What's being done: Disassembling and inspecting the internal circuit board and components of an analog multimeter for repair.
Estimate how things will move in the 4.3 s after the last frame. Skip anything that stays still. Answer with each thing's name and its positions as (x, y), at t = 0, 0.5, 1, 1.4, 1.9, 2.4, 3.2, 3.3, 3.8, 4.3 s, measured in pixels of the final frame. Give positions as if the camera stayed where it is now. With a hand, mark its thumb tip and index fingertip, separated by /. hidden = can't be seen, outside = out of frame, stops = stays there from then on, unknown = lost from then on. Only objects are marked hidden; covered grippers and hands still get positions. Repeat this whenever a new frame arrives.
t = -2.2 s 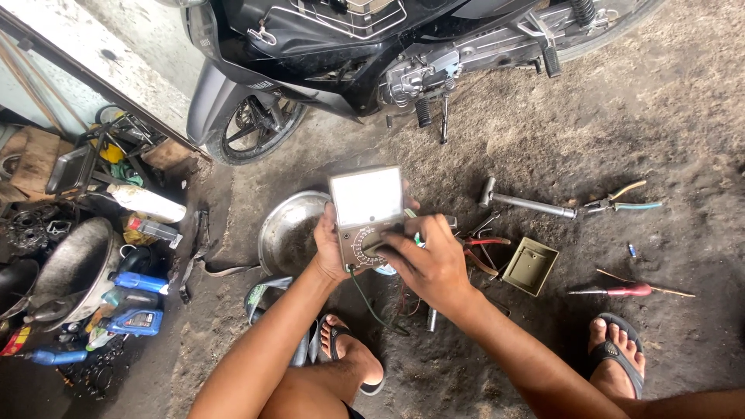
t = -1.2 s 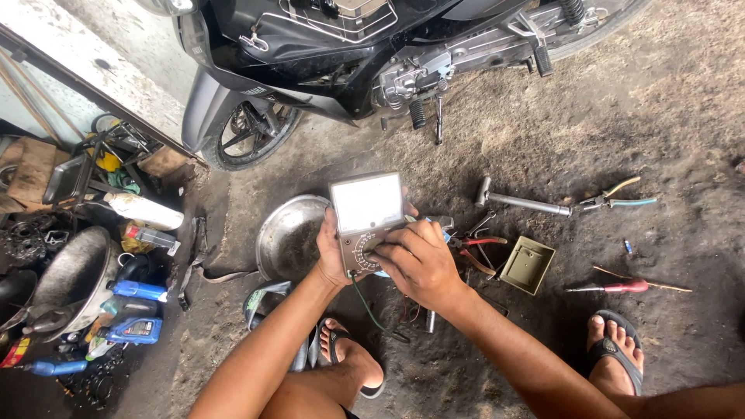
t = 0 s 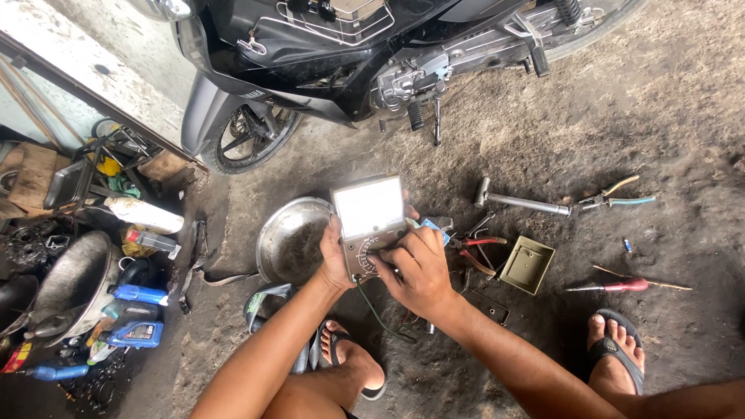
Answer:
analog multimeter: (371, 228) (365, 224) (361, 220) (369, 224) (368, 222) (365, 221) (359, 220) stops
left hand: (327, 202)/(392, 191) (319, 205)/(386, 186) (317, 206)/(383, 183) (328, 213)/(390, 187) (323, 211)/(389, 184) (322, 210)/(386, 182) (317, 208)/(380, 183) stops
right hand: (372, 253)/(383, 255) (382, 246)/(382, 247) (371, 251)/(376, 240) (373, 250)/(383, 252) (370, 249)/(381, 250) (368, 253)/(372, 241) stops

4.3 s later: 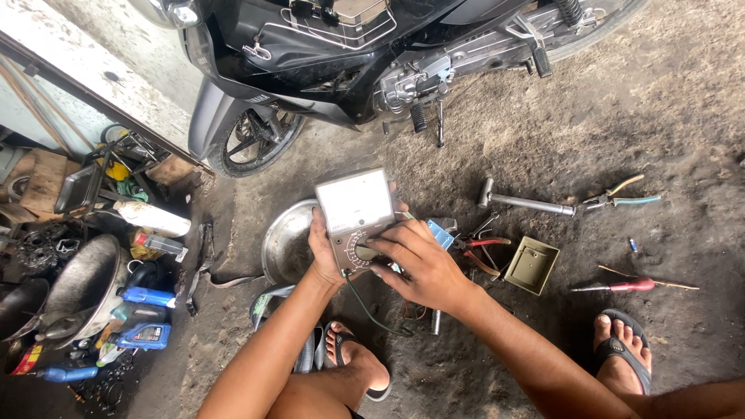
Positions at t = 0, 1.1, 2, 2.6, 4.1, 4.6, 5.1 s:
analog multimeter: (359, 220) (363, 228) (360, 221) (349, 223) (355, 226) (355, 223) (373, 227)
multimeter test probes with wires: hidden hidden hidden hidden (494, 268) (497, 291) (449, 223)
left hand: (316, 207)/(381, 182) (324, 214)/(388, 188) (317, 210)/(386, 185) (299, 208)/(375, 184) (311, 210)/(377, 189) (310, 206)/(383, 187) (335, 203)/(397, 202)

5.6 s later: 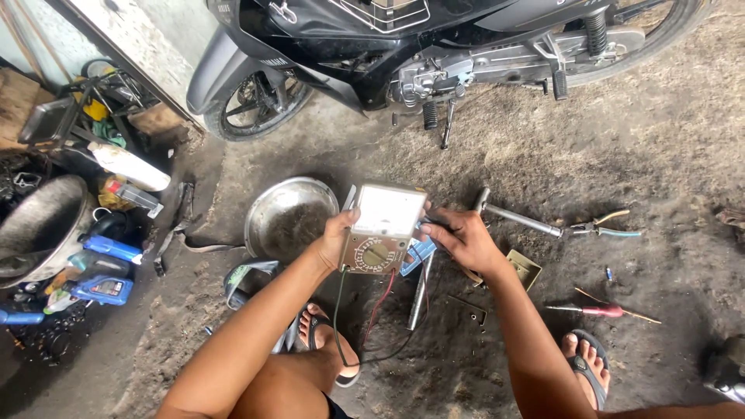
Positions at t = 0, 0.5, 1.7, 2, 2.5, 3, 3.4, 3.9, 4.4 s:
analog multimeter: (383, 229) (379, 227) (378, 227) (382, 232) (381, 236) (399, 239) (409, 240) (391, 238) (382, 241)
multimeter test probes with wires: (431, 221) (416, 227) (440, 216) (446, 240) (453, 255) hidden hidden hidden hidden
left hand: (357, 205)/(400, 208) (353, 200)/(395, 194) (356, 204)/(401, 205) (388, 217)/(387, 218) (392, 213)/(393, 228) (405, 207)/(385, 208) (384, 199)/(396, 209) (394, 231)/(399, 227) (369, 229)/(376, 224)
right hand: (422, 227)/(435, 239) (414, 228)/(416, 240) (439, 205)/(436, 215) (441, 243)/(446, 247) (443, 263)/(459, 249) (404, 238)/(408, 217) (430, 236)/(421, 219) (434, 220)/(437, 197) (440, 334)/(442, 312)

